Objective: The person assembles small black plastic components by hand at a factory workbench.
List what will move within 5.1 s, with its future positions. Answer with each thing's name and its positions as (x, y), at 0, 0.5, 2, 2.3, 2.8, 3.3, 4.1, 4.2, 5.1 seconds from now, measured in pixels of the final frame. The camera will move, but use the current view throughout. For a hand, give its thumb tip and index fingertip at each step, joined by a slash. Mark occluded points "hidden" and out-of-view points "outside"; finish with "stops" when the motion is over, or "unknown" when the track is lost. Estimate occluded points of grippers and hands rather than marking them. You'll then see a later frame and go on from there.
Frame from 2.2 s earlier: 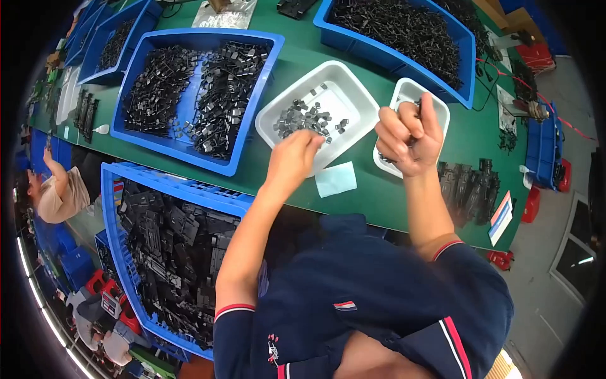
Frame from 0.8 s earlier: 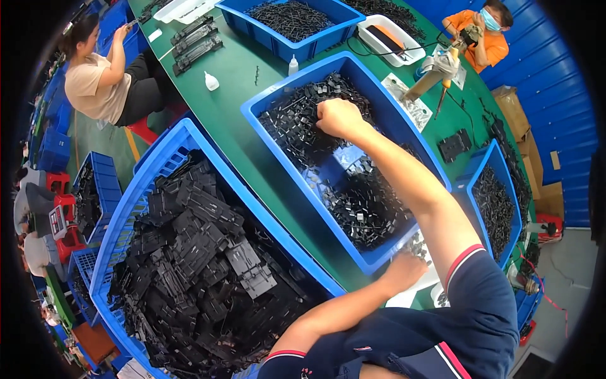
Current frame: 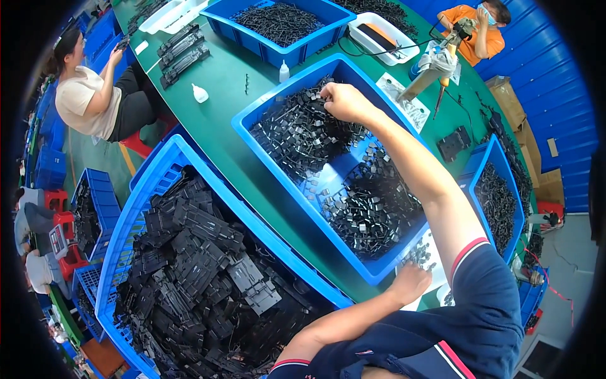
bunch of black plastic sprues: (327, 95) (383, 150) (454, 268) (454, 270) (439, 266) (435, 266) (431, 275) (429, 271) (445, 252)
left hand: (427, 280)/(421, 281) (420, 271)/(410, 278) (416, 270)/(415, 263) (413, 265)/(400, 263) (438, 247)/(422, 256) (434, 256)/(426, 264) (440, 287)/(429, 288) (434, 291)/(427, 292) (457, 307)/(454, 303)
right hand: (331, 103)/(325, 97) (383, 153)/(376, 145) (464, 253)/(453, 256) (466, 254)/(452, 256) (445, 258)/(439, 264) (447, 251)/(437, 255) (436, 265)/(432, 273) (428, 269)/(425, 276) (498, 203)/(494, 214)

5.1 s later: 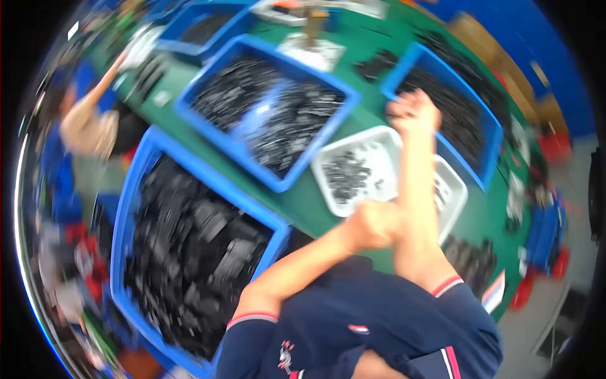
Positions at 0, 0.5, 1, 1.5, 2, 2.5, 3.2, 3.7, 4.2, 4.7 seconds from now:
bunch of black plastic sprues: (384, 155) (392, 143) (357, 152) (258, 6) hidden hidden hidden hidden hidden hidden
bunch of black plastic sprues: hidden hidden hidden hidden hidden (282, 76) (277, 72) (282, 71) (281, 56) (290, 87)
left hand: (406, 210)/(400, 206) (368, 188)/(356, 190) (362, 189)/(361, 189) (376, 199)/(377, 199) (378, 213)/(376, 214) (373, 214)/(373, 213) (372, 213)/(373, 212) (373, 212)/(373, 213) (374, 217)/(375, 216) (376, 217)/(375, 217)
right hand: (428, 90)/(426, 102) (398, 117)/(392, 117) (357, 124)/(349, 129) outside (265, 29)/(258, 43) (274, 77)/(278, 76) (275, 68)/(279, 65) (277, 67)/(282, 64) (276, 56)/(278, 52) (287, 89)/(292, 81)

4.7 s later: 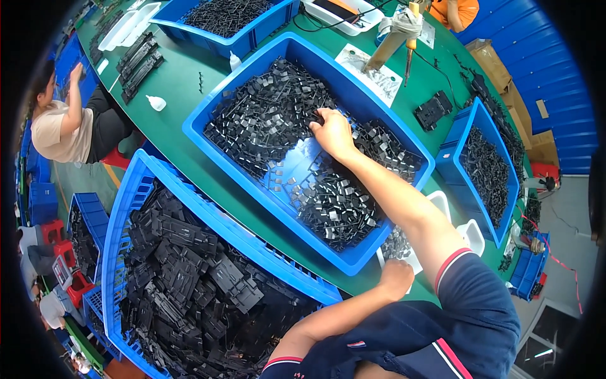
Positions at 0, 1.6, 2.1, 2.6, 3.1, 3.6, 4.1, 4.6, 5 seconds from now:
bunch of black plastic sprues: (318, 119) (312, 117) (405, 182) (427, 289) (448, 291) (453, 288) (452, 281) (450, 281) (444, 293)
left hand: (405, 277)/(403, 276) (405, 274)/(403, 273) (401, 282)/(397, 268) (428, 285)/(421, 265) (454, 282)/(443, 276) (455, 275)/(447, 273) (455, 271)/(446, 265) (449, 286)/(445, 270) (448, 301)/(438, 290)
right hand: (315, 122)/(321, 111) (300, 118)/(311, 112) (416, 158)/(393, 174) (442, 271)/(421, 287) (458, 288)/(453, 286) (472, 280)/(462, 279) (465, 281)/(458, 278) (464, 279)/(461, 272) (449, 296)/(446, 289)

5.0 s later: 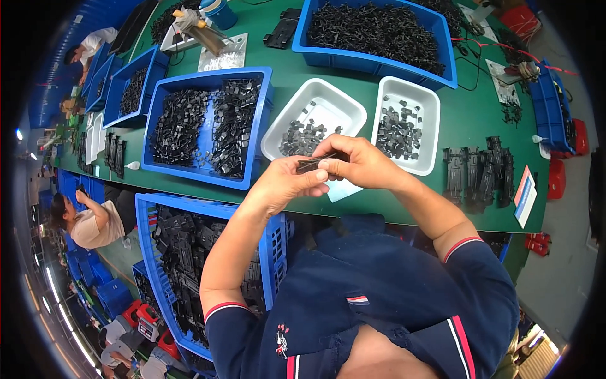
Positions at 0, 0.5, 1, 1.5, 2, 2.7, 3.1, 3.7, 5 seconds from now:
bunch of black plastic sprues: (318, 163) (319, 179) (324, 185) (354, 259) (362, 126) (333, 135) (394, 174) (335, 131) (343, 128)
left hand: (325, 169)/(326, 164) (329, 190)/(331, 195) (338, 193)/(341, 207) (354, 272)/(328, 285) (302, 157)/(305, 166) (314, 124)/(319, 140) (266, 180)/(254, 203) (315, 123)/(316, 148) (324, 139)/(313, 134)
right hand: (323, 163)/(318, 157) (322, 184)/(337, 183) (328, 190)/(345, 193) (379, 265)/(399, 243) (375, 131)/(387, 147) (339, 136)/(350, 148) (388, 160)/(399, 171) (339, 126)/(349, 142) (342, 116)/(338, 132)

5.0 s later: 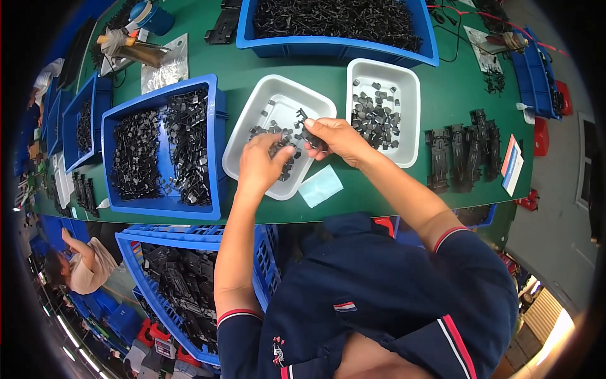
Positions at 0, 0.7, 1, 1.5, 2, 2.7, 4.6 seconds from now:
bunch of black plastic sprues: (311, 133) (305, 140) (305, 142) (302, 146) (297, 144) (284, 125) (311, 91)
left hand: (290, 148)/(277, 142) (308, 151)/(305, 148) (310, 157)/(303, 154) (323, 160)/(298, 143) (317, 154)/(305, 150) (295, 134)/(285, 143) (335, 166)/(326, 172)
right hand: (308, 120)/(305, 137) (294, 134)/(297, 149) (287, 124)/(301, 141) (281, 125)/(292, 141) (282, 128)/(298, 144) (268, 85)/(271, 104) (302, 59)/(299, 80)

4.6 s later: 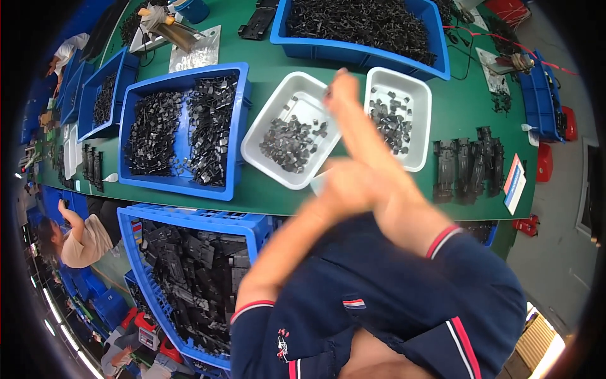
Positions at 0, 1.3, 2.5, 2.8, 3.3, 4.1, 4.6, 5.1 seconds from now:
bunch of black plastic sprues: hidden hidden hidden hidden hidden (163, 151) (161, 124) (138, 124)
left hand: (347, 157)/(339, 163) (303, 158)/(303, 159) (320, 170)/(315, 168) (312, 168)/(312, 167) (308, 168)/(309, 167) (309, 169)/(309, 167) (310, 169)/(310, 167) (309, 163)/(311, 164)
right hand: (323, 64)/(319, 82) (236, 104)/(234, 110) (175, 115)/(176, 108) (170, 111)/(173, 106) (184, 161)/(175, 164) (167, 153)/(165, 146) (156, 125)/(157, 123) (139, 121)/(138, 120)

